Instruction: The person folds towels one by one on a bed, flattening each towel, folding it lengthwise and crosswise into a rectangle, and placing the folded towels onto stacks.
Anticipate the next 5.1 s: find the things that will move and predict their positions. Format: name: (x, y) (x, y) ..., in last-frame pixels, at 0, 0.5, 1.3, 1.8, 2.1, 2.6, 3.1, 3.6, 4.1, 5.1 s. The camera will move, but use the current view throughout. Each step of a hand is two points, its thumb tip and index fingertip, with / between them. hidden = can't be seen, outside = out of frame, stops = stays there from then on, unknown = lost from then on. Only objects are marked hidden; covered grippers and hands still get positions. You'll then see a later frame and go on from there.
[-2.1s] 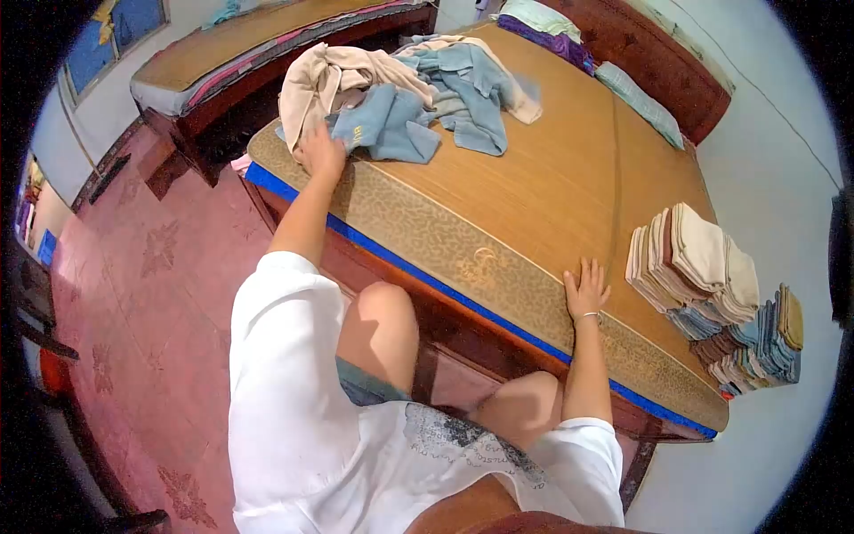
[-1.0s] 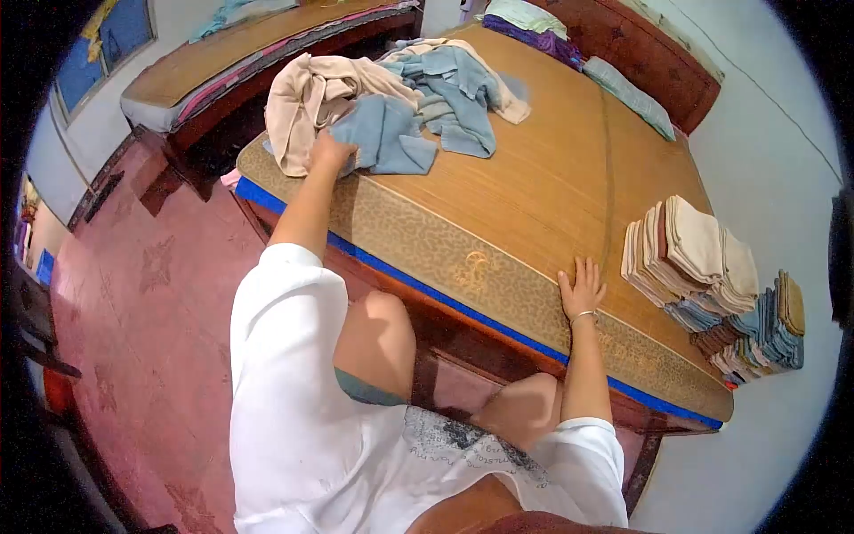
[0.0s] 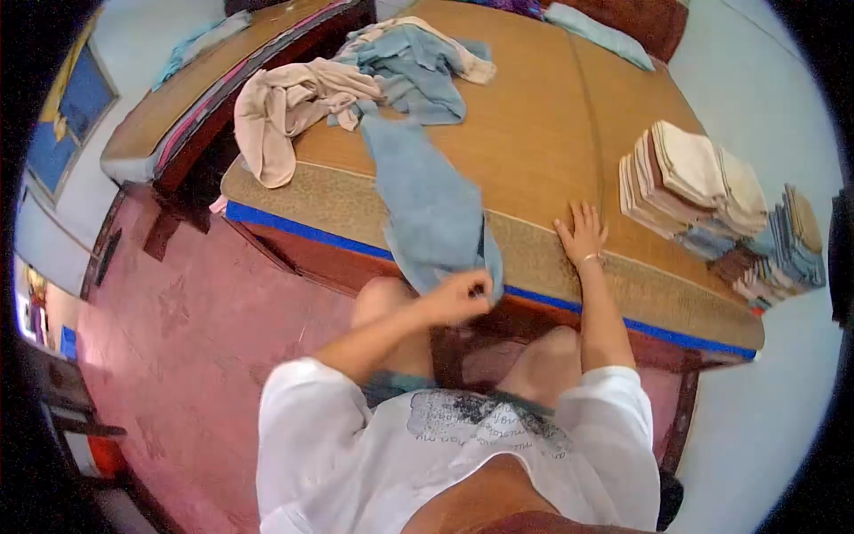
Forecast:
blue towel with gold lettering: (432, 207) (447, 235) (423, 375) (403, 315) (465, 279) (500, 232) (533, 134) (501, 262) (524, 253) (509, 243)
left hand: (488, 303)/(484, 297) (425, 364)/(420, 348) (284, 318)/(282, 305) (165, 167)/(169, 154) (197, 145)/(201, 135) (257, 121)/(264, 106) (313, 43)/(315, 27) (290, 219)/(298, 216) (338, 147)/(343, 147) (372, 170)/(368, 172)

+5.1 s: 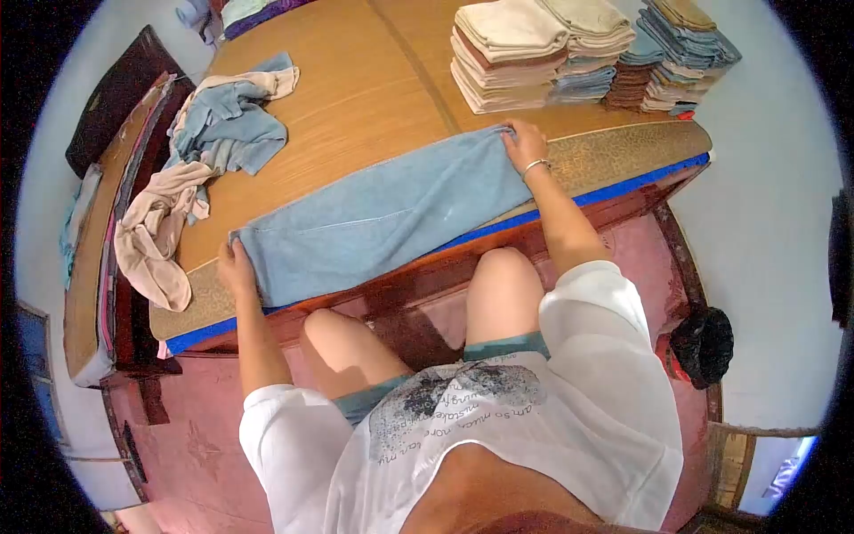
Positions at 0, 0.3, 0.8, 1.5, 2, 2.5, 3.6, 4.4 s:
blue towel with gold lettering: (383, 216) (385, 219) (408, 294) (406, 304) (401, 310) (412, 307) (355, 311) (380, 309)
left hand: (236, 240)/(236, 243) (237, 241)/(234, 240) (282, 291)/(277, 284) (298, 314)/(290, 307) (323, 347)/(317, 335) (322, 324)/(318, 304) (178, 338)/(173, 329) (196, 341)/(193, 333)
right hand: (504, 136)/(508, 124) (538, 138)/(540, 126) (599, 212)/(599, 200) (516, 258)/(516, 247) (519, 252)/(517, 243) (521, 250)/(520, 242) (636, 168)/(635, 155) (628, 164)/(627, 151)

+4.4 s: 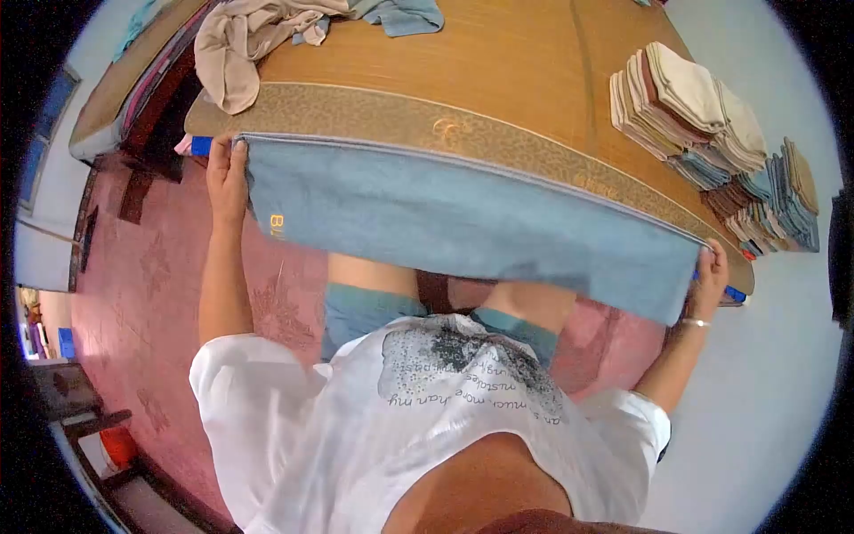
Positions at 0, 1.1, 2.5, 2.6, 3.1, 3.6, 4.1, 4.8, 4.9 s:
blue towel with gold lettering: (474, 222) (476, 153) (442, 131) (447, 132) (469, 140) (491, 150) (511, 160) (525, 157) (519, 157)
left hand: (241, 143)/(242, 135) (296, 83)/(293, 84) (281, 143)/(277, 145) (279, 131)/(275, 131) (390, 120)/(383, 86) unknown
right hand: (706, 253)/(710, 243) (642, 166)/(651, 165) (468, 133)/(473, 107) unknown

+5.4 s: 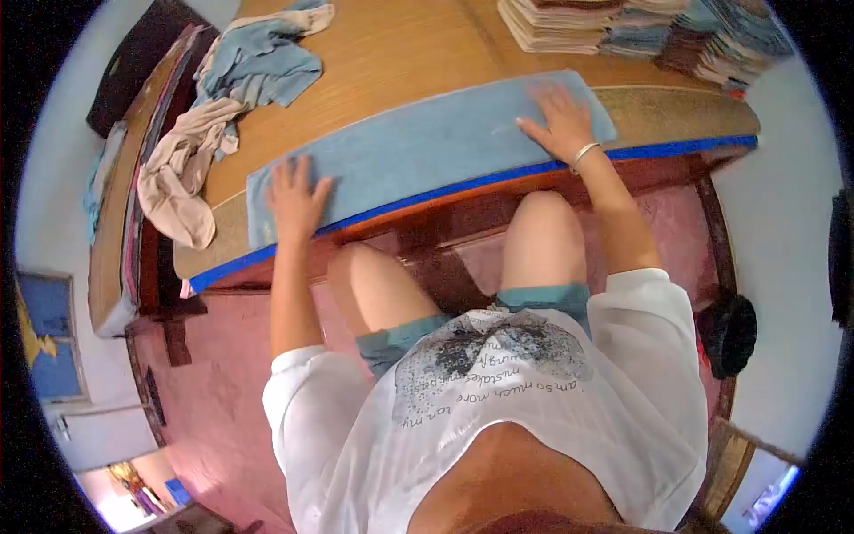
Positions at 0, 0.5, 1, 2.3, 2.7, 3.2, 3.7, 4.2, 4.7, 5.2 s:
blue towel with gold lettering: (427, 148) (408, 154) (417, 149) (437, 133) (439, 132) (428, 146) (401, 150) (398, 156) stops
left hand: (329, 181)/(303, 158) (284, 184)/(260, 168) (341, 171)/(318, 148) unknown
right hand: (520, 124)/(534, 89) (544, 109)/(554, 83) (531, 107)/(542, 77) (406, 197)/(398, 155) (387, 179)/(383, 139) (547, 101)/(560, 75) (458, 163)/(457, 124) unknown

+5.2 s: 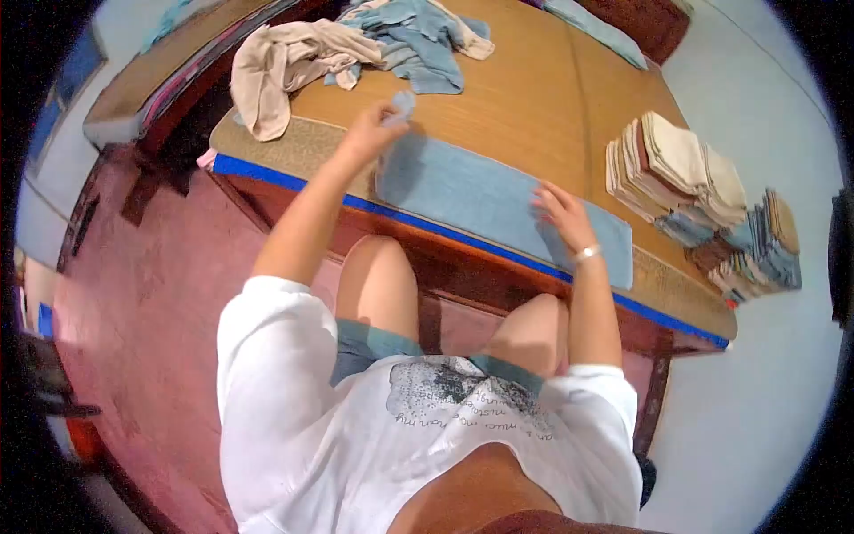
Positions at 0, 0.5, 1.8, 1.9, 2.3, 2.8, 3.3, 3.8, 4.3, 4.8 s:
blue towel with gold lettering: (487, 198) (520, 194) (537, 223) (537, 223) (538, 219) (535, 221) (532, 220) (528, 222) (530, 217) (522, 217)
left hand: (404, 126)/(397, 114) (533, 270)/(541, 244) (498, 225)/(501, 208) (501, 226)/(504, 208) (501, 227)/(503, 209) (500, 230)/(504, 208) (505, 246)/(506, 214) (467, 238)/(465, 233) (474, 164)/(456, 163) (506, 207)/(514, 181)
right hand: (542, 193)/(539, 186) (526, 151)/(518, 149) (589, 239)/(594, 230) (591, 236)/(597, 226) (580, 226)/(597, 207) unknown

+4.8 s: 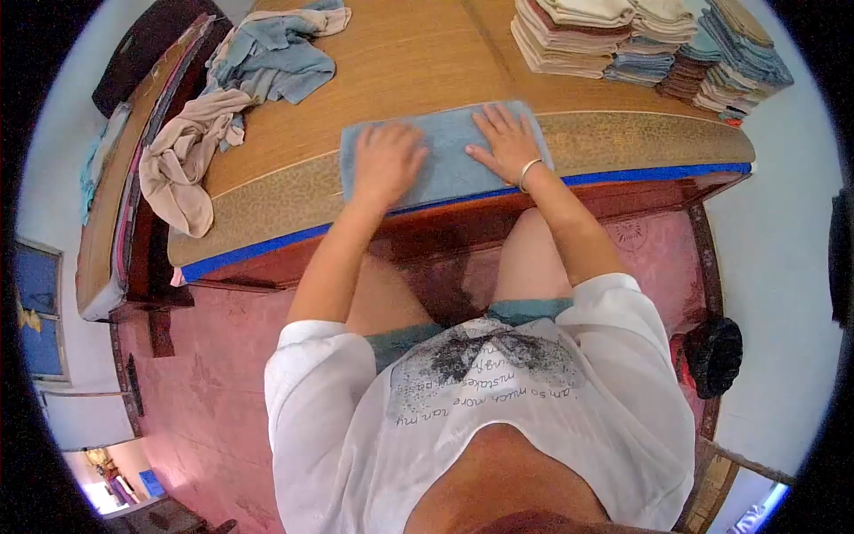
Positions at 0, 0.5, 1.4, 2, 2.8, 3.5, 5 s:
blue towel with gold lettering: (446, 155) (449, 154) (428, 157) (437, 157) (437, 156) (426, 149) (394, 163)
left hand: (424, 156)/(416, 126) (446, 167)/(435, 131) (389, 164)/(361, 136) (407, 165)/(382, 133) (399, 165)/(376, 135) (454, 169)/(438, 134) (362, 174)/(346, 178)

